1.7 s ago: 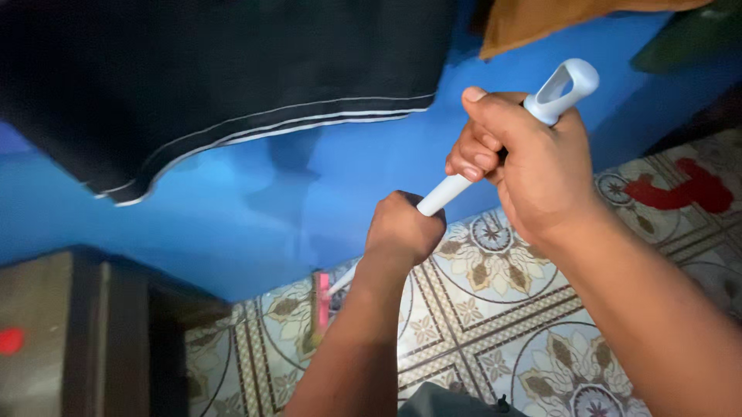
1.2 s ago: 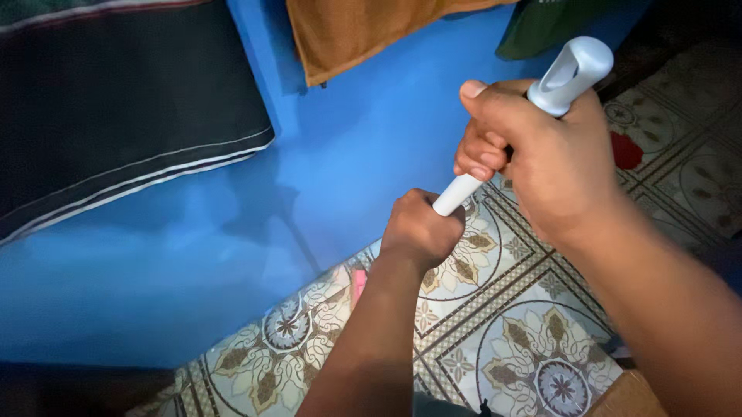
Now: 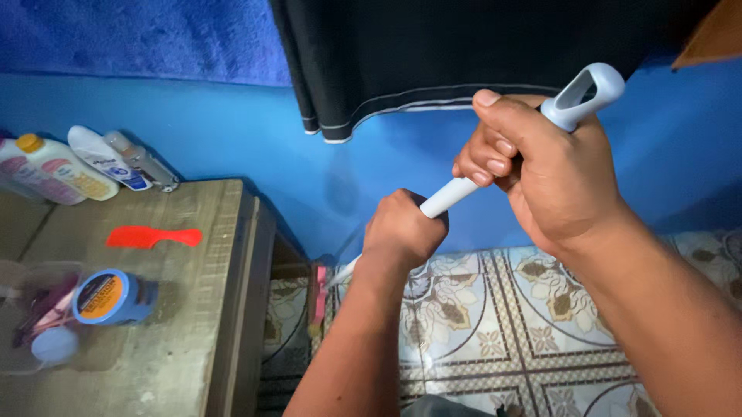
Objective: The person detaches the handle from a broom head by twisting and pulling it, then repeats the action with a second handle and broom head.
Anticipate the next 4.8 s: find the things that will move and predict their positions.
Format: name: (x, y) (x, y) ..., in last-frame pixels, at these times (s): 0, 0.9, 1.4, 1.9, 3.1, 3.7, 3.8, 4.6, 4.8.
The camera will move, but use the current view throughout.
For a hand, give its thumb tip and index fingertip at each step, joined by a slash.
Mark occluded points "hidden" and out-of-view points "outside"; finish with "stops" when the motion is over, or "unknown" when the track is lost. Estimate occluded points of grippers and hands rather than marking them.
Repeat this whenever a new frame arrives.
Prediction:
pink broom with white handle: (445, 197) (632, 226) (665, 221) (655, 196) outside outside outside outside outside
left hand: (436, 214)/(430, 214) (609, 244)/(593, 248) (631, 245)/(618, 246) (616, 229)/(605, 230) outside outside outside outside outside
right hand: (486, 97)/(517, 153) (728, 138)/outside outside outside outside outside outside outside outside

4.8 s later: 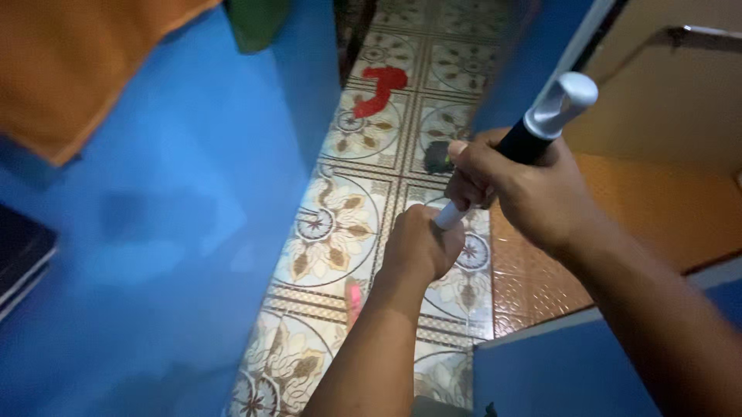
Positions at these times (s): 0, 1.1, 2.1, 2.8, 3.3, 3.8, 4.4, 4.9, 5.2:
pink broom with white handle: (449, 215) (354, 243) (467, 237) (527, 232) (402, 221) (359, 223) (403, 230) (462, 223) (485, 221)
left hand: (454, 222)/(448, 234) (364, 251)/(355, 258) (477, 244)/(466, 254) (538, 237)/(528, 246) (411, 234)/(400, 240) (377, 237)/(371, 243) (419, 242)/(412, 252) (476, 230)/(471, 238) (497, 223)/(486, 240)
right hand: (452, 150)/(469, 190) (354, 178)/(373, 206) (471, 170)/(492, 209) (532, 163)/(554, 204) (416, 164)/(434, 194) (351, 166)/(367, 196) (405, 168)/(415, 206) (477, 162)/(479, 193) (498, 159)/(503, 191)

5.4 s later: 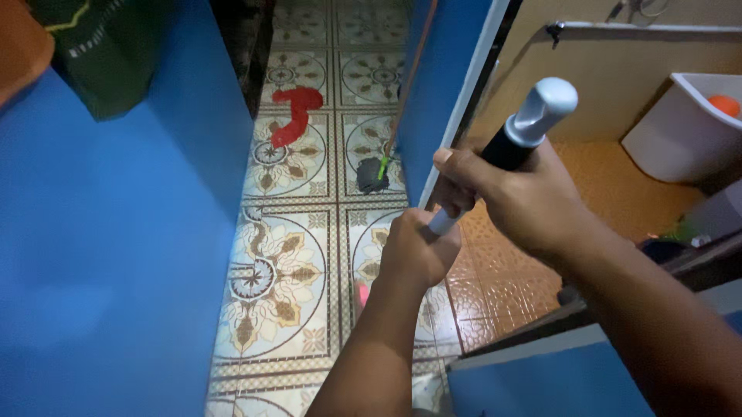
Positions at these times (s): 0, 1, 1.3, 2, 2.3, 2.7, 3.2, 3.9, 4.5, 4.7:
pink broom with white handle: (442, 221) (296, 244) (312, 235) (442, 199) (448, 190) (394, 200) (338, 239) (470, 211) (436, 208) (413, 201)
left hand: (454, 222)/(445, 238) (310, 247)/(303, 258) (328, 247)/(320, 252) (451, 198)/(446, 211) (457, 195)/(450, 207) (404, 206)/(395, 216) (348, 252)/(345, 254) (475, 208)/(470, 217) (450, 208)/(445, 223) (422, 203)/(419, 215)
right hand: (440, 157)/(453, 183) (286, 191)/(304, 221) (301, 183)/(323, 212) (439, 131)/(460, 164) (448, 116)/(470, 146) (418, 121)/(421, 153) (337, 175)/(365, 216) (479, 150)/(495, 186) (435, 140)/(446, 169) (419, 121)/(433, 162)

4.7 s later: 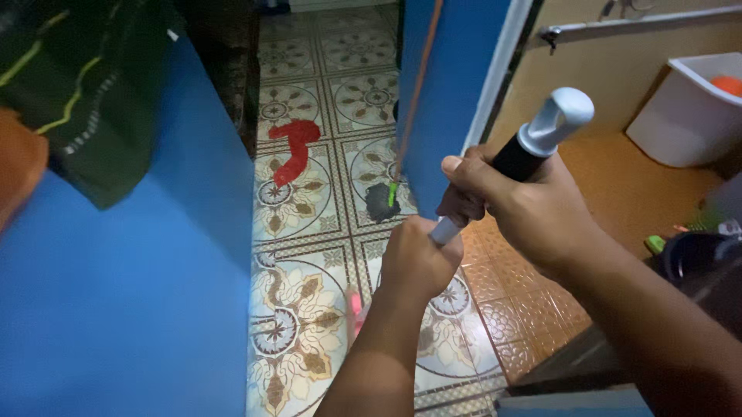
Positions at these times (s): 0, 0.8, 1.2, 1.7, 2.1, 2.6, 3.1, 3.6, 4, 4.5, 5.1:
pink broom with white handle: (445, 231) (367, 251) (426, 234) (504, 232) (464, 222) (359, 232) (383, 241) (498, 239) (512, 245) (415, 233) (350, 223)
left hand: (452, 229)/(449, 239) (382, 258)/(372, 266) (439, 233)/(431, 247) (519, 222)/(508, 242) (472, 217)/(459, 237) (376, 237)/(367, 247) (398, 245)/(385, 255) (507, 240)/(498, 251) (525, 241)/(513, 255) (429, 238)/(421, 242) (368, 230)/(362, 239)
right hand: (451, 160)/(467, 198) (365, 195)/(388, 233) (422, 174)/(441, 212) (504, 175)/(520, 210) (474, 156)/(484, 186) (361, 170)/(382, 206) (374, 184)/(400, 221) (512, 179)/(521, 223) (525, 185)/(539, 230) (425, 177)/(442, 220) (350, 166)/(368, 204)

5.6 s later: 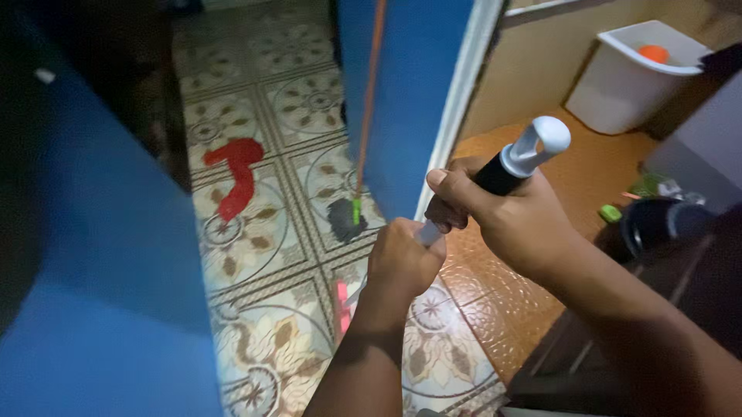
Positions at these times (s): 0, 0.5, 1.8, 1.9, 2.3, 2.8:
pink broom with white handle: (429, 234) (475, 240) (317, 243) (336, 235) (433, 222) (489, 221)
left hand: (439, 231)/(432, 239) (489, 226)/(484, 234) (335, 240)/(331, 245) (352, 230)/(346, 241) (445, 226)/(438, 229) (495, 227)/(480, 236)
right hand: (431, 175)/(459, 218) (478, 185)/(493, 227) (292, 192)/(316, 231) (321, 188)/(339, 222) (430, 162)/(441, 200) (502, 153)/(522, 191)

